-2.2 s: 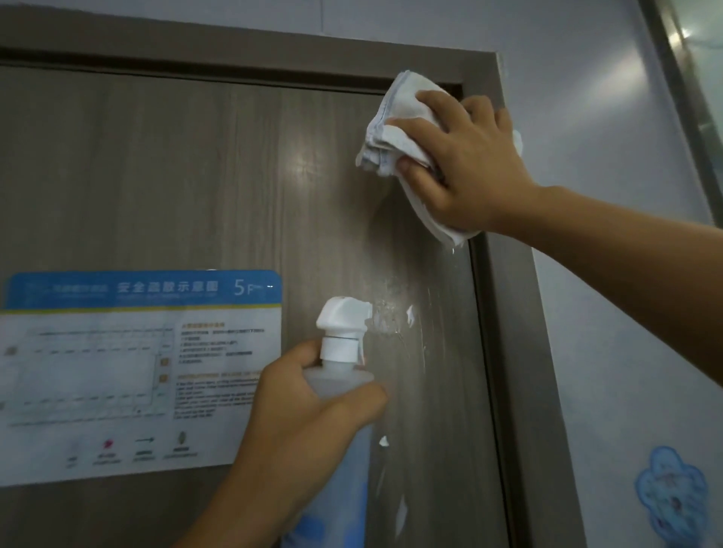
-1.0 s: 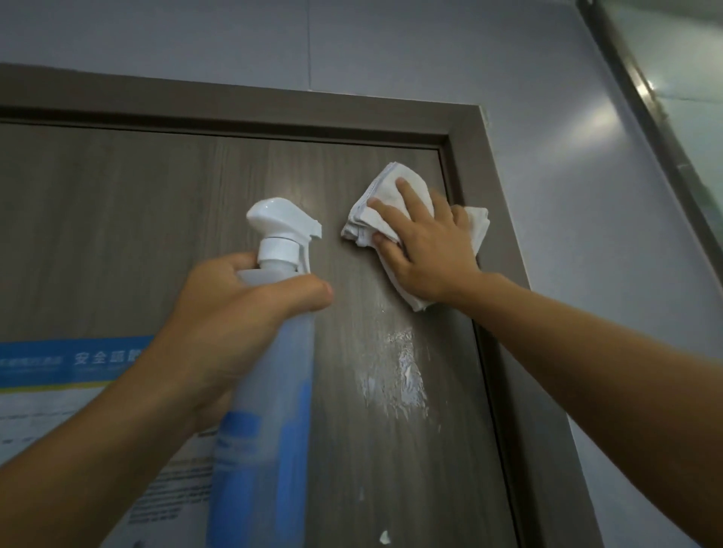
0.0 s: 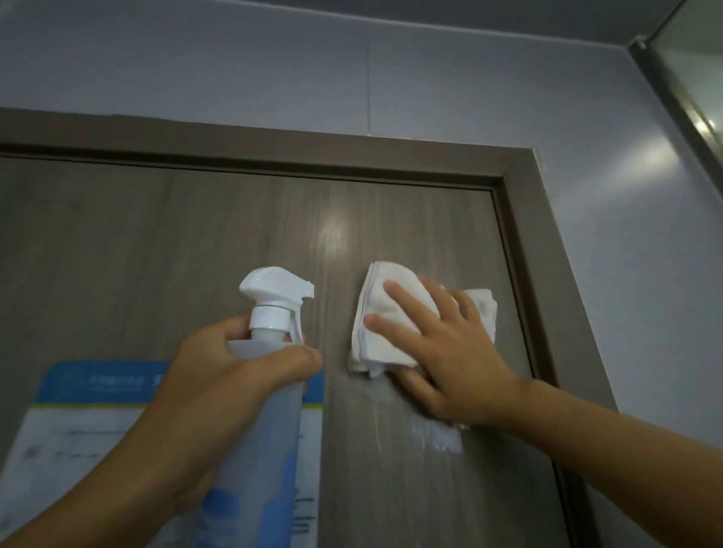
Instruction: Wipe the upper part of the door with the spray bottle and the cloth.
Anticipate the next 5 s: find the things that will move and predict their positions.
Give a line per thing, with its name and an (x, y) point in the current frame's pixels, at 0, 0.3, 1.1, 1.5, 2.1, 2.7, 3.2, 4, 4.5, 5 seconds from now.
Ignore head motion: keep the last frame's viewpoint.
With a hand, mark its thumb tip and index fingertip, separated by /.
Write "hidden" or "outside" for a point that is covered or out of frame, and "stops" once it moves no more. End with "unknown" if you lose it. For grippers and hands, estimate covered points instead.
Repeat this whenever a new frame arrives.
translucent spray bottle with blue label: (260, 435) (233, 443) (231, 410) (254, 423) (265, 466) (334, 541) (306, 512) (325, 519) (330, 486) outside
folded white cloth: (418, 334) (398, 293) (430, 327) (440, 254) (460, 310) (467, 466) (456, 268) (450, 298) (434, 455) (423, 307)
left hand: (323, 366)/(313, 351) (306, 392)/(290, 371) (305, 343)/(286, 330) (317, 347)/(300, 334) (329, 391)/(315, 369) (403, 434)/(381, 410) (378, 412)/(355, 366) (386, 404)/(368, 392) (377, 388)/(358, 381) (385, 512)/(363, 482)
right hand: (390, 366)/(369, 319) (370, 305)/(356, 267) (407, 353)/(386, 306) (403, 255)/(406, 225) (436, 328)/(417, 288) (438, 519)/(414, 448) (425, 268)/(430, 232) (411, 296)/(416, 262) (400, 511)/(374, 449) (390, 320)/(389, 280)

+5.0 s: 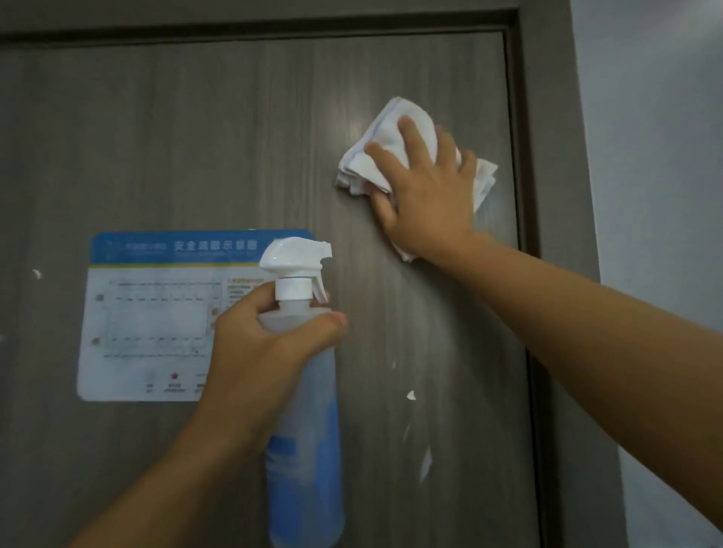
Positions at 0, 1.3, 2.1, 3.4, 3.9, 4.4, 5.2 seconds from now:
translucent spray bottle with blue label: (302, 398) outside outside outside outside outside outside
folded white cloth: (411, 174) (430, 260) (413, 456) (424, 374) (459, 333) (450, 472) (405, 382)
left hand: (340, 317)/(329, 303) outside/(353, 538) outside/(319, 537) (334, 544)/(309, 506) (335, 547)/(317, 509) outside/(306, 528) outside
right hand: (376, 188)/(377, 149) (394, 282)/(398, 236) (388, 494)/(358, 446) (384, 407)/(391, 351) (420, 343)/(429, 299) (414, 506)/(412, 440) (368, 394)/(381, 346)

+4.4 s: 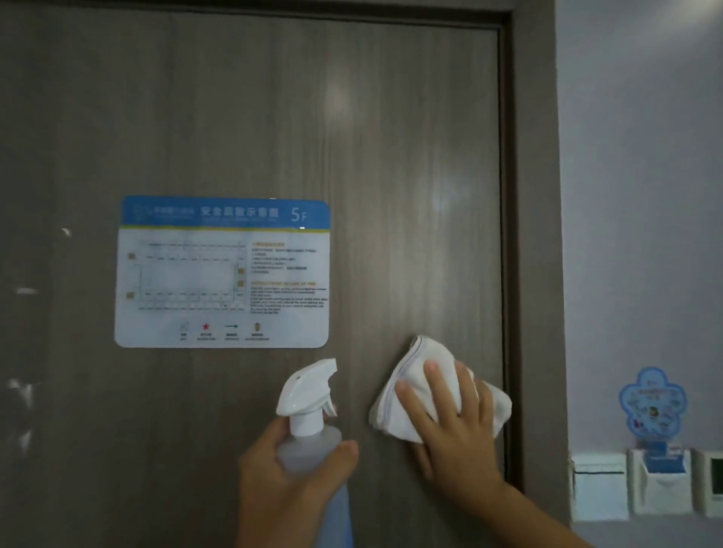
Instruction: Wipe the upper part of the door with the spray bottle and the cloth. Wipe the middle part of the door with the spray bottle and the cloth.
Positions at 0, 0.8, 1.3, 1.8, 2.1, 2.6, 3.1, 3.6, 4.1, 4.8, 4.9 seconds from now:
translucent spray bottle with blue label: (314, 488) (220, 531) (180, 535) (257, 520) outside outside outside (33, 537) outside outside outside
folded white cloth: (436, 399) (403, 329) (401, 334) (401, 337) (414, 348) (333, 404) (240, 406) (206, 413) (292, 399) (241, 426) (209, 443)
left hand: (356, 458)/(341, 422) (262, 481)/(246, 462) (217, 468)/(199, 455) (291, 465)/(277, 451) (215, 482)/(196, 467) (66, 481)/(32, 472) (53, 462)/(26, 433) (95, 474)/(72, 448) (140, 520)/(116, 499) (63, 527)/(50, 501) (44, 525)/(21, 502)
right hand: (407, 426)/(407, 376) (371, 340)/(383, 301) (371, 338)/(384, 300) (370, 341)/(384, 304) (381, 356)/(402, 315) (299, 401)/(329, 362) (211, 425)/(229, 377) (175, 436)/(178, 393) (267, 419)/(268, 376) (214, 457)/(206, 409) (187, 475)/(170, 434)

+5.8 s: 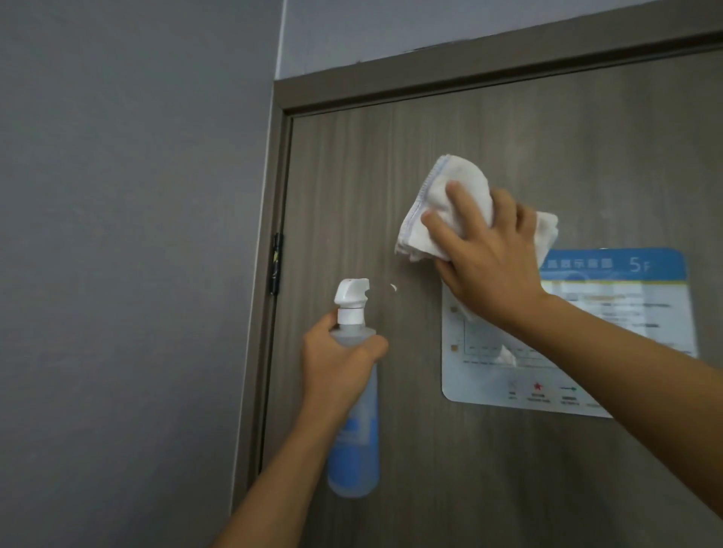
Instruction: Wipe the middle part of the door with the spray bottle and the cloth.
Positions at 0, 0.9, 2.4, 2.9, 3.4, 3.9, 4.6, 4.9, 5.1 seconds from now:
translucent spray bottle with blue label: (354, 390) (338, 401) (248, 463) (243, 489) (284, 470) (316, 470) (287, 476) (282, 505) (282, 526)
folded white cloth: (467, 229) (459, 210) (369, 242) (359, 303) (358, 339) (371, 308) (380, 282) (384, 296) (387, 305)
left hand: (381, 343)/(370, 335) (371, 350)/(358, 329) (289, 419)/(268, 405) (284, 445)/(262, 433) (322, 422)/(296, 402) (352, 426)/(326, 413) (336, 420)/(309, 409) (328, 444)/(308, 419) (331, 458)/(310, 437)
right hand: (441, 244)/(441, 213) (430, 222)/(435, 193) (345, 262)/(344, 226) (346, 327)/(329, 290) (345, 364)/(327, 330) (354, 332)/(337, 296) (355, 298)/(355, 267) (362, 318)/(356, 285) (366, 328)/(356, 294)

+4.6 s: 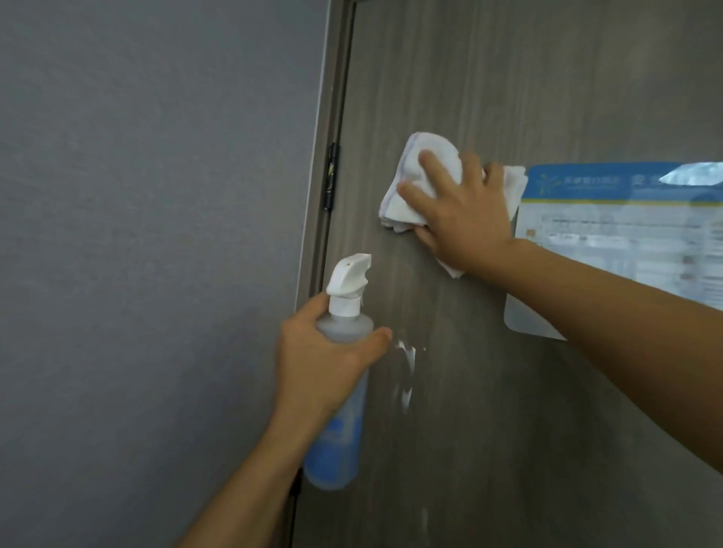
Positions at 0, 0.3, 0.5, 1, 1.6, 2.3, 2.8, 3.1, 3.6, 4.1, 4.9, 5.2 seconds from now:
translucent spray bottle with blue label: (340, 375) (335, 399) (335, 417) (337, 464) (369, 489) (351, 485) (295, 530) (289, 503) (295, 507) (310, 488) (299, 497) (278, 504)
folded white cloth: (445, 199) (449, 216) (451, 226) (442, 213) (444, 214) (440, 225) (422, 412) (436, 258) (422, 401) (426, 408) (415, 432) (435, 330)
left hand: (392, 330)/(364, 317) (383, 351)/(363, 326) (384, 365)/(364, 342) (382, 428)/(369, 410) (405, 441)/(394, 428) (387, 429)/(373, 418) (335, 460)/(316, 438) (330, 444)/(313, 425) (340, 449)/(322, 423) (350, 446)/(334, 420) (338, 442)/(320, 421) (323, 446)/(307, 431)
right hand: (415, 215)/(417, 182) (421, 238)/(418, 202) (425, 249)/(416, 212) (415, 235)/(411, 196) (415, 236)/(411, 197) (417, 254)/(410, 213) (420, 441)/(390, 394) (408, 279)/(411, 233) (404, 421)/(386, 375) (403, 424)/(397, 377) (402, 452)/(380, 405) (406, 355)/(399, 309)

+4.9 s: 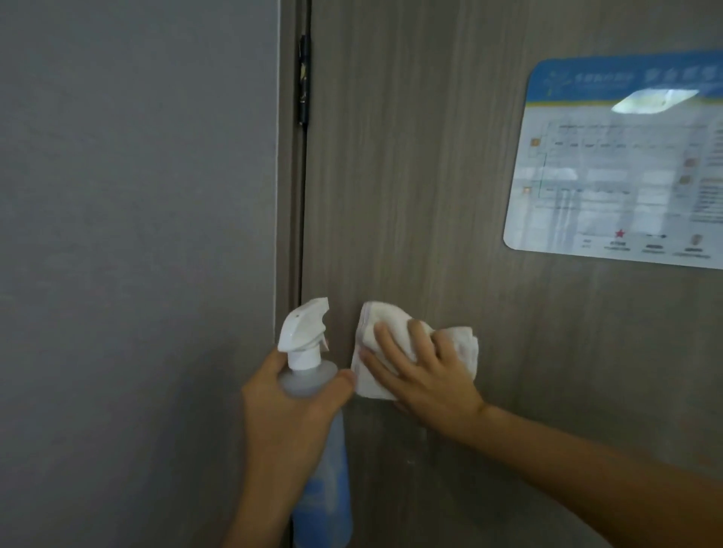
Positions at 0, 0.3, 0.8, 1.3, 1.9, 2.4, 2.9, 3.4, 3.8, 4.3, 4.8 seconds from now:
translucent spray bottle with blue label: (315, 427) (296, 437) (317, 415) (315, 397) (310, 403) (279, 428) (296, 410) (383, 440) (537, 447) (689, 480) outside
folded white cloth: (410, 356) (431, 254) (406, 346) (408, 211) (427, 284) (350, 311) (383, 217) (438, 307) (629, 328) outside outside
left hand: (347, 371)/(328, 353) (334, 376)/(317, 364) (350, 363)/(327, 342) (351, 347)/(331, 330) (345, 350)/(328, 332) (312, 373)/(292, 355) (330, 349)/(310, 332) (420, 389)/(402, 355) (577, 407)/(555, 377) (722, 429)/(711, 403) outside
right hand: (397, 376)/(375, 335) (402, 282)/(392, 235) (396, 368)/(370, 330) (383, 223)/(383, 189) (397, 300)/(393, 259) (340, 337)/(316, 304) (360, 243)/(359, 197) (411, 324)/(414, 279) (587, 339)/(608, 287) outside outside

